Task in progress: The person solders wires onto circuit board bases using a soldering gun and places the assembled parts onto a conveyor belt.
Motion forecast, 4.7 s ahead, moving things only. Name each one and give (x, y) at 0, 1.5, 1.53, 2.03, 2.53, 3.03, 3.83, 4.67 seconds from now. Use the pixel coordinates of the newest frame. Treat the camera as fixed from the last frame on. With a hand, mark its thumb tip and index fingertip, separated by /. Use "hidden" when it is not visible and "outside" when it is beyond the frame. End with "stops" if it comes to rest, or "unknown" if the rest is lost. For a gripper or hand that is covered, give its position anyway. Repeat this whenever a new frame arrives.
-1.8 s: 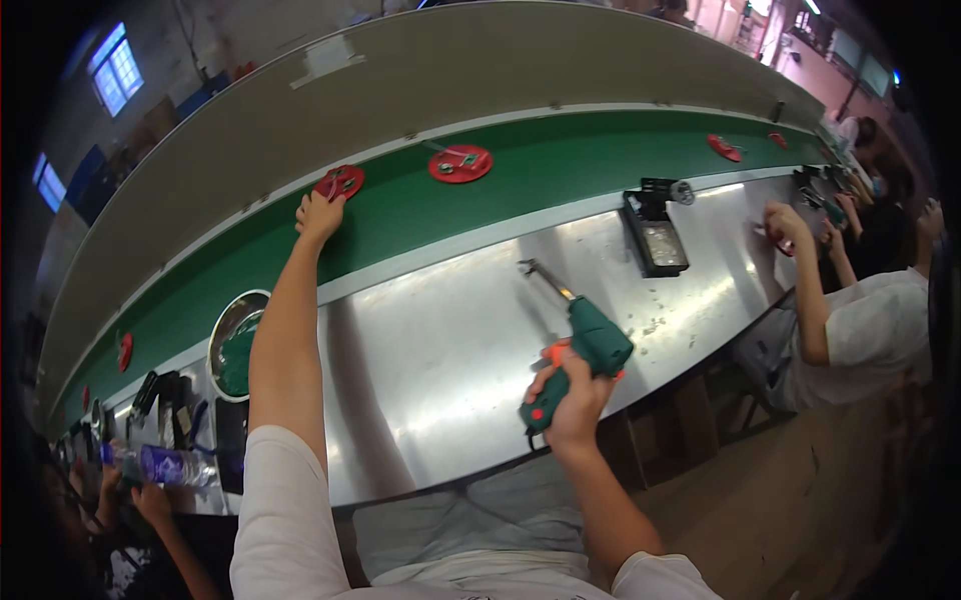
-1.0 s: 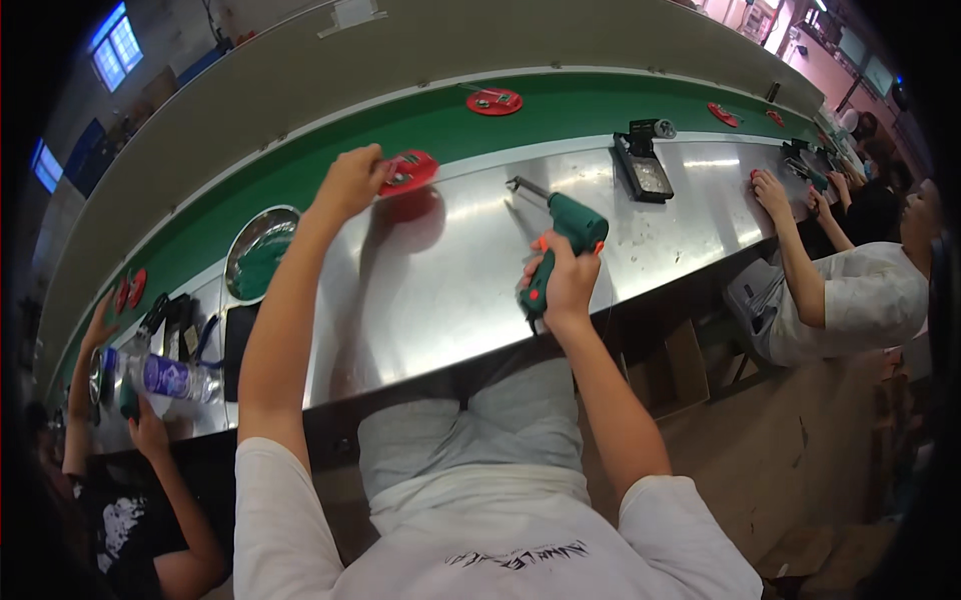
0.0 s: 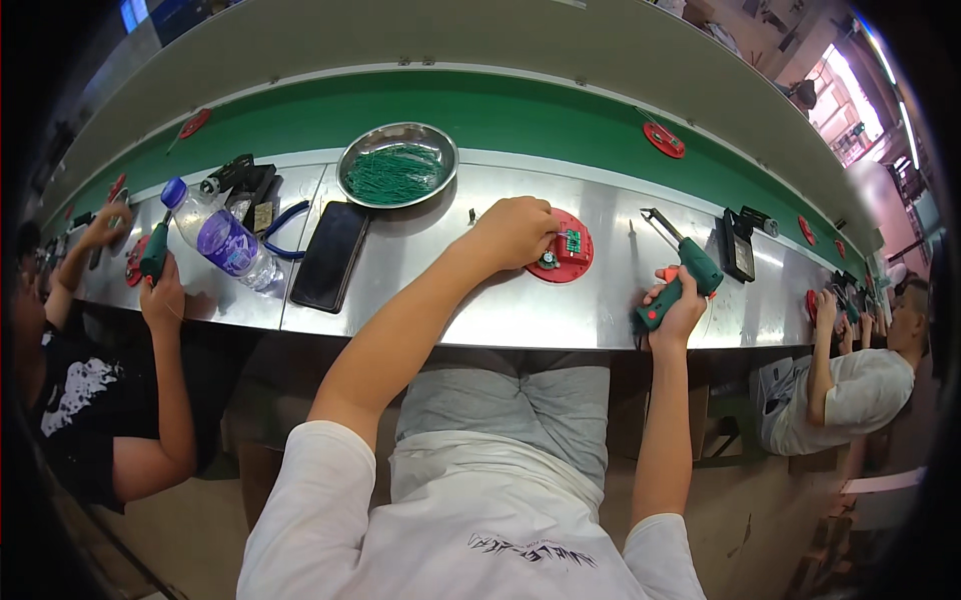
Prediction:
green soldering gun: (697, 267) (691, 264) (692, 264) (692, 264) (693, 270) (677, 302) (673, 289) (677, 293)
short green wire: hidden hidden hidden (415, 125) (540, 208) (559, 236) stops
left hand: (550, 237)/(551, 230) (421, 154)/(421, 155) (422, 153)/(421, 153) (419, 122)/(420, 119) (528, 206)/(527, 200) (551, 246)/(550, 239) stops
right hand: (685, 266)/(670, 273) (681, 266)/(667, 269) (681, 266)/(667, 269) (680, 267)/(667, 270) (677, 278)/(667, 272) (658, 316)/(653, 298) stops

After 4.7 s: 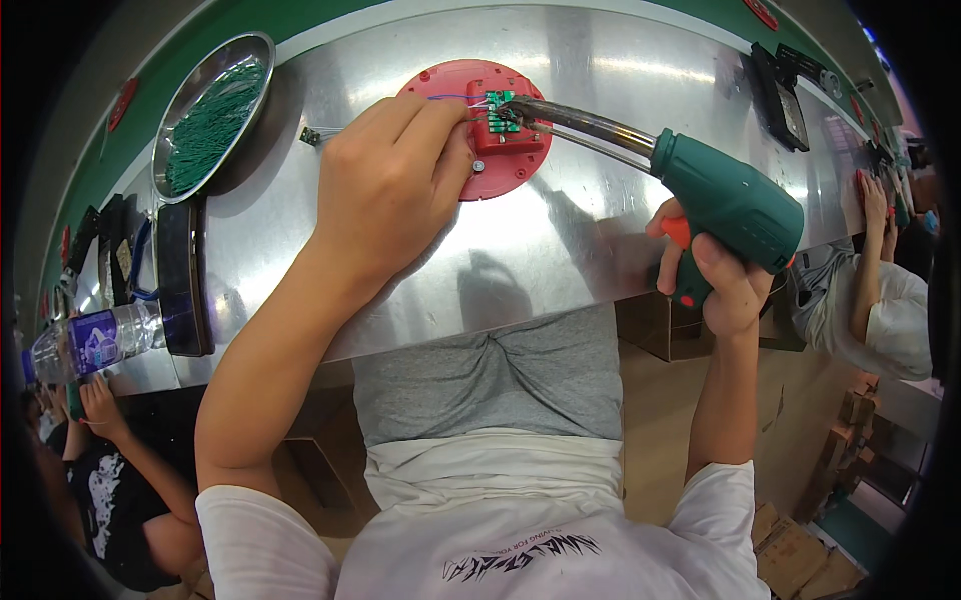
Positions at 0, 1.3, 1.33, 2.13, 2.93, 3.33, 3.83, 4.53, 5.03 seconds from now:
green soldering gun: (727, 199) (760, 193) (766, 194) (778, 185) (780, 183) (782, 188) (786, 180) (783, 170) (783, 179)
water bottle with purple label: (95, 340) (95, 340) (95, 340) (95, 340) (93, 337) (94, 334) (98, 330) (94, 317) (77, 315)
left hand: (461, 129)/(461, 118) (460, 139)/(464, 124) (461, 138)/(465, 123) (473, 170)/(484, 102) unknown
right hand: (695, 243)/(676, 201) (747, 214)/(721, 165) (748, 213)/(722, 167) (762, 194)/(735, 175) (757, 186)/(720, 181) (763, 188)/(724, 176) (774, 191)/(730, 176) (783, 190)/(732, 174) (769, 182)/(733, 178)

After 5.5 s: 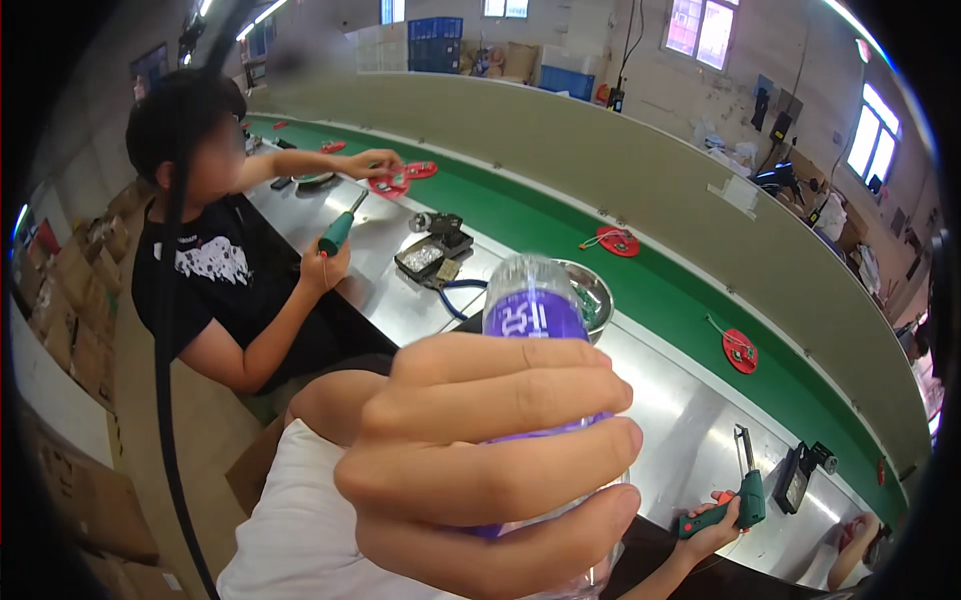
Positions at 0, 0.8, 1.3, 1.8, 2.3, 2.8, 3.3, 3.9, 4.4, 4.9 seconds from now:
water bottle with purple label: (541, 375) (552, 240) (528, 200) (522, 324) (547, 335) (557, 341) (576, 346) (557, 340) (568, 330) (410, 249)
purple bottle cap: hidden hidden hidden hidden (530, 310) (551, 290) (559, 278) (541, 279) (598, 279) (393, 185)

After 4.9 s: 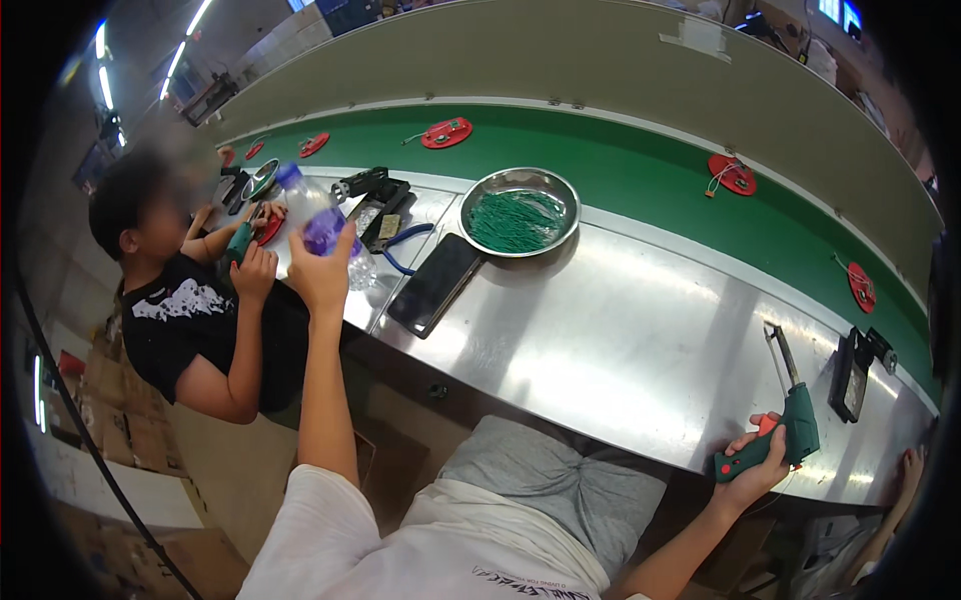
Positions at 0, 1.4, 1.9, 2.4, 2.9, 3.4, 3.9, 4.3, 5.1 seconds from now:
green soldering gun: (799, 423) (818, 479) (825, 468) (808, 415) (809, 410) (793, 412) (718, 412) (719, 400) (749, 393)
red round circuit board base: (731, 174) (770, 197) (706, 307) (608, 322) stops
water bottle with purple label: (324, 229) (340, 246) stops
purple bottle cap: (287, 175) hidden (290, 195) stops
short green wire: hidden hidden hidden hidden (544, 189) (565, 233) (608, 316) stops
left hand: (350, 229)/(312, 226) (760, 184)/(751, 182) (708, 280)/(701, 273) (548, 213)/(560, 200) (540, 186)/(541, 180) (559, 238)/(572, 225) (595, 322)/(596, 318) stops
right hand: (787, 426)/(776, 413) (801, 474)/(798, 456) (810, 467)/(807, 446) (787, 413)/(786, 398) (788, 411)/(785, 399) (764, 418)/(767, 395) (688, 426)/(691, 406) (689, 420)/(689, 407) (726, 410)/(728, 374)

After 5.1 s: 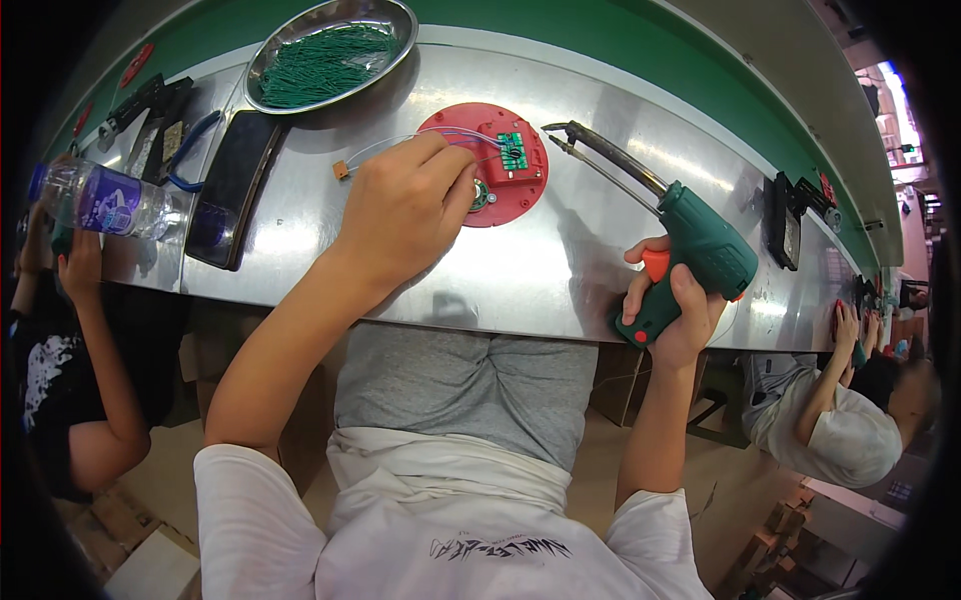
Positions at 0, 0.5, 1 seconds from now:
green soldering gun: (706, 243) (701, 246) (678, 265)
left hand: (468, 171)/(469, 163) (413, 121)/(438, 82) (473, 167)/(474, 159)
right hand: (681, 267)/(667, 217) (675, 270)/(660, 225) (641, 288)/(639, 252)

